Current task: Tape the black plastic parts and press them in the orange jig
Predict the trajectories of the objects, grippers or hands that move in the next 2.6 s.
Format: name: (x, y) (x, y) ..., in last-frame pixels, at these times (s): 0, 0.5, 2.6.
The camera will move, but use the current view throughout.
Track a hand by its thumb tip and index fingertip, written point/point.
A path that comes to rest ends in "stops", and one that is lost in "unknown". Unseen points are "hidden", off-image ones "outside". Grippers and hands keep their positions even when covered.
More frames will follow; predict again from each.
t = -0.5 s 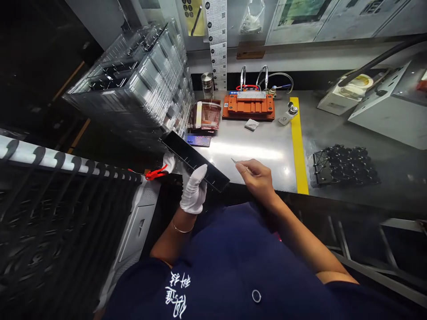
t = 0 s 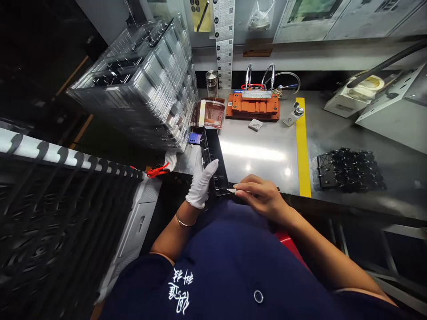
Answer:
small thin silver blade: (231, 190) (254, 154) (243, 166)
right hand: (238, 192)/(232, 190) (259, 158)/(255, 158) (250, 167)/(242, 174)

